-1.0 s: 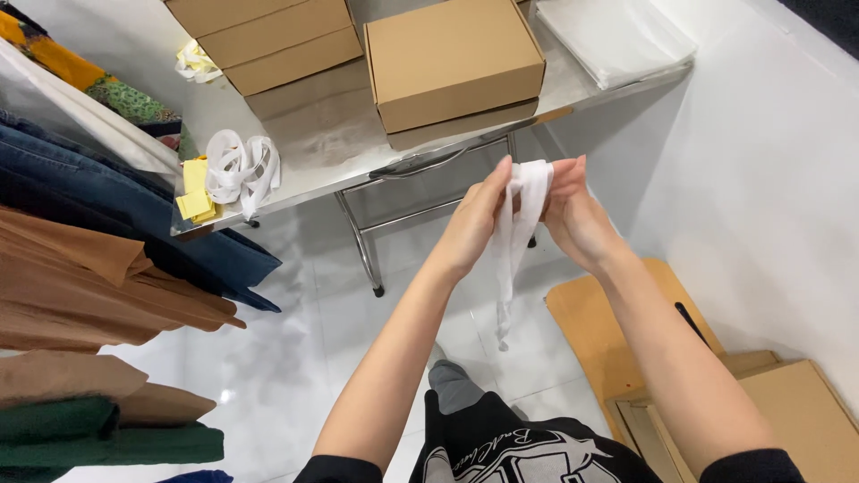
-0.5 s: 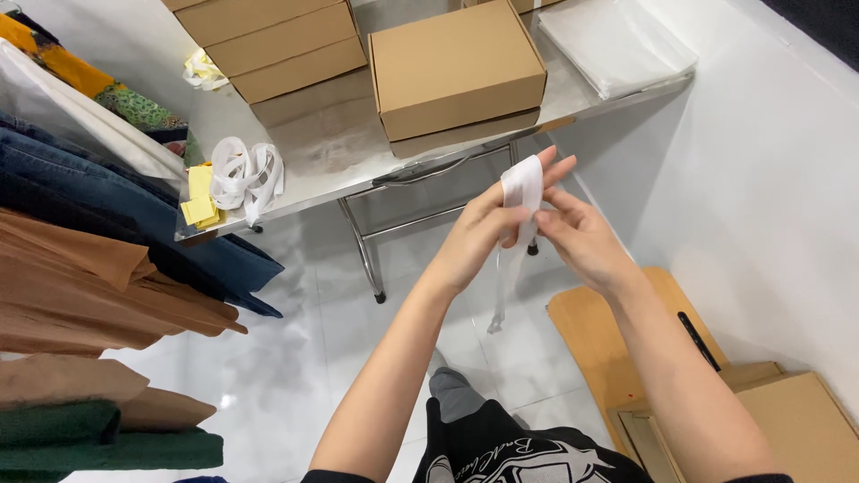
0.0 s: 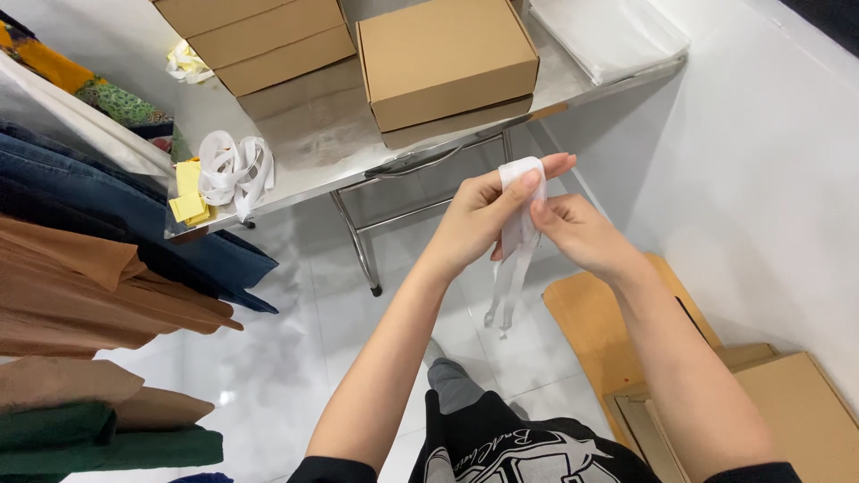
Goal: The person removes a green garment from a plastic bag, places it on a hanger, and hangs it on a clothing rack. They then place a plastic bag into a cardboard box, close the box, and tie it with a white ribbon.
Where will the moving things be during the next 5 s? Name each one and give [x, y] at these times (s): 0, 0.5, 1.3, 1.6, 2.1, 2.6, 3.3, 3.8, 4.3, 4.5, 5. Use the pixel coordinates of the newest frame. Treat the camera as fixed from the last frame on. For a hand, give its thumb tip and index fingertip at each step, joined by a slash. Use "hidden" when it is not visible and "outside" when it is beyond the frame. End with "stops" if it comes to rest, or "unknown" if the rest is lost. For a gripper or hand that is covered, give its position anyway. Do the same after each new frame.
white ribbon: [519, 204] [500, 211] [513, 201] [516, 199] [516, 228] [482, 216] [502, 224] [496, 239] [484, 239] [466, 237] [387, 196]
left hand: [538, 172]/[565, 160] [493, 153]/[521, 143] [512, 198]/[548, 226] [532, 225]/[552, 238] [521, 203]/[537, 208] [479, 168]/[488, 165] [466, 221]/[528, 242] [515, 227]/[516, 221] [486, 211]/[503, 194] [462, 207]/[487, 193] [370, 168]/[389, 155]
right hand: [509, 210]/[503, 250] [483, 258]/[478, 267] [504, 186]/[488, 176] [520, 155]/[492, 157] [529, 192]/[487, 209] [474, 245]/[462, 263] [498, 173]/[476, 198] [523, 204]/[472, 225] [469, 261]/[463, 281] [458, 264]/[459, 276] [377, 225]/[376, 234]

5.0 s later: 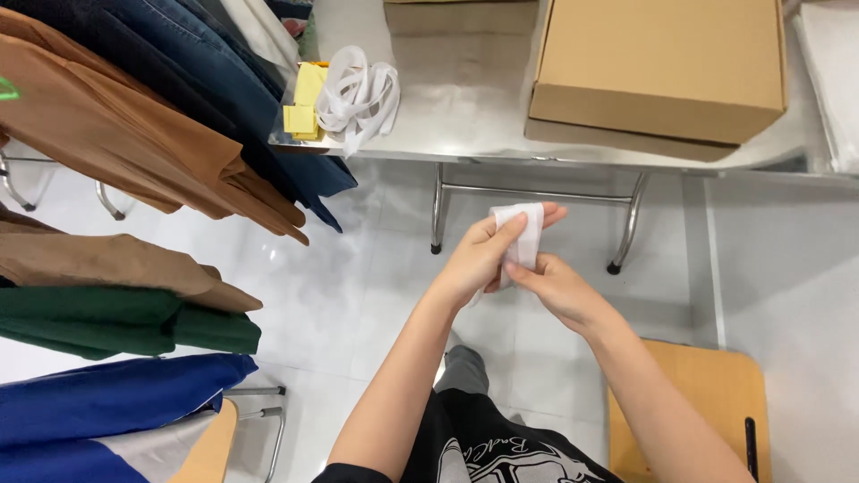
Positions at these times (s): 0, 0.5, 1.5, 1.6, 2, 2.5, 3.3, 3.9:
white ribbon: [519, 237] [411, 176] [358, 95] stops
left hand: [522, 214]/[550, 201] [392, 135]/[415, 133] [354, 95]/[361, 118] [354, 94]/[361, 115] [360, 106]/[360, 127] [369, 127]/[368, 141] [500, 139]/[507, 141] [502, 142]/[506, 141]
right hand: [493, 265]/[485, 269] [414, 204]/[425, 208] [374, 88]/[363, 82] [368, 84]/[359, 77] [363, 58]/[359, 55] [403, 76]/[400, 78] [675, 122]/[645, 144] [670, 114]/[665, 121]

